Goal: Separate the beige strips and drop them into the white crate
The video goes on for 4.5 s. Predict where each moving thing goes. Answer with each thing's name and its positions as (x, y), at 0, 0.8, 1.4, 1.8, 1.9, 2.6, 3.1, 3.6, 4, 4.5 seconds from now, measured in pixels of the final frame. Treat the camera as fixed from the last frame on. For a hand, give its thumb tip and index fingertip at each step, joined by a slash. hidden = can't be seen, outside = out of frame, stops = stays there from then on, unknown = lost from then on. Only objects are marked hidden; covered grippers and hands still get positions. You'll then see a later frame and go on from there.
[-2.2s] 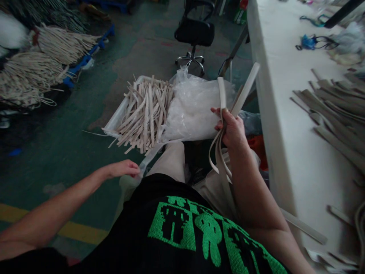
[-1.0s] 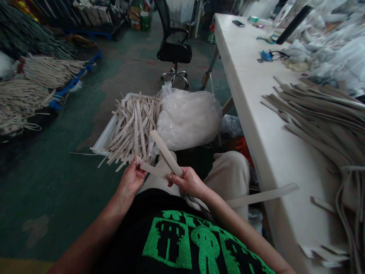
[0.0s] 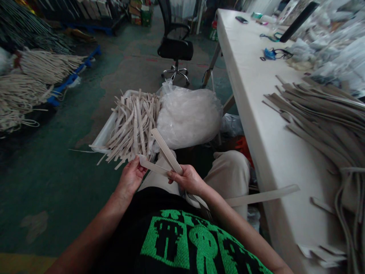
bunch of beige strips: (187, 184) (177, 178) (187, 175) (181, 176) (174, 175) (179, 174) (181, 177) (196, 174) (183, 173) (197, 172)
single beige strip: (208, 202) (219, 202) (207, 187) (182, 180) (180, 182) (161, 170) (159, 170) (154, 167) (151, 167) (154, 170)
clear plastic sleeve: (139, 160) (131, 160) (119, 160) (129, 165) (134, 162) (140, 159) (140, 159) (141, 167) (144, 166) (147, 166)
left hand: (141, 154)/(139, 159) (150, 165)/(146, 167) (148, 169)/(143, 171) (150, 172)/(149, 170) (150, 171)/(148, 169) (153, 167)/(149, 166) (149, 164)/(145, 163) (162, 172)/(158, 170) (162, 172)/(161, 171) (158, 175)/(154, 175)
right hand: (165, 174)/(170, 182) (157, 172)/(162, 179) (162, 172)/(169, 180) (161, 172)/(167, 180) (159, 172)/(166, 180) (162, 170)/(167, 178) (161, 171)/(165, 178) (176, 170)/(183, 179) (161, 167)/(168, 177) (172, 156)/(170, 160)

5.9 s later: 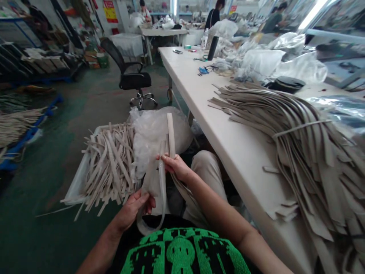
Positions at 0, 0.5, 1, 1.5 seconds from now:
bunch of beige strips: (179, 181) (179, 175) (180, 170) (178, 171)
single beige strip: (151, 231) (156, 226) (146, 228) (76, 210)
clear plastic sleeve: (148, 231) (153, 227) (146, 230) (77, 213)
left hand: (151, 194)/(152, 202) (159, 174)/(160, 173) (157, 193)/(156, 196) (69, 196)/(71, 182)

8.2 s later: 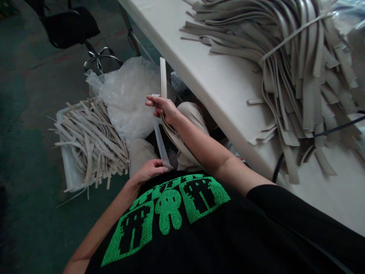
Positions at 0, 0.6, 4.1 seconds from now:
bunch of beige strips: (170, 132) (173, 135) (156, 152)
clear plastic sleeve: (160, 143) (131, 133) (109, 151)
left hand: (168, 171)/(169, 169) (123, 145)/(121, 150) (127, 154)/(128, 155)
right hand: (155, 97)/(146, 99) (146, 120)/(146, 120) (135, 159)/(146, 162)

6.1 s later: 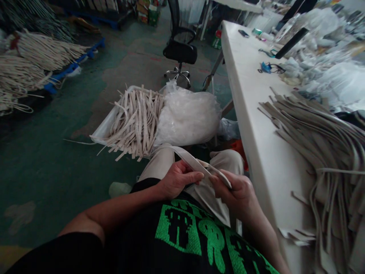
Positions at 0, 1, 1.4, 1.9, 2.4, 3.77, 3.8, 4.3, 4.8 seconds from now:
bunch of beige strips: (231, 192) (219, 183) (218, 184) (240, 189) (207, 169) (212, 167) (212, 166) (211, 170) (207, 165)
single beige strip: (208, 175) (195, 162) (191, 163) (172, 162) (176, 190) (169, 182) (168, 183) (127, 153) (132, 109)
clear plastic sleeve: (180, 152) (185, 152) (184, 154) (172, 162) (176, 190) (169, 182) (168, 183) (127, 153) (132, 109)
left hand: (203, 174)/(204, 165) (195, 162)/(191, 155) (193, 161)/(188, 159) (138, 134)/(147, 131) (179, 142)/(178, 145) (188, 159)/(183, 165) (187, 160)/(181, 166) (128, 141)/(125, 132) (137, 99)/(132, 90)
right hand: (210, 178)/(219, 195) (204, 157)/(197, 166) (199, 168)/(193, 164) (231, 181)/(219, 180) (201, 137)/(188, 142) (208, 135)/(205, 138) (210, 135)/(206, 138) (210, 132)/(205, 135) (204, 132)/(196, 137)

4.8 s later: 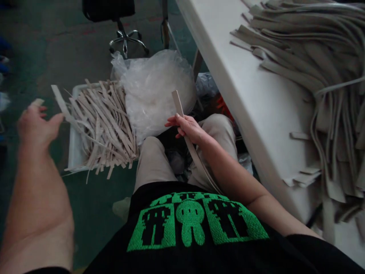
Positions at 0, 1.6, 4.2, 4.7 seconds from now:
bunch of beige strips: (192, 148) (241, 138) hidden hidden
left hand: (68, 111)/(54, 102) (131, 180)/(131, 175) (84, 119)/(88, 122) (101, 107)/(99, 106)
right hand: (172, 112)/(168, 121) (250, 92)/(236, 100) unknown

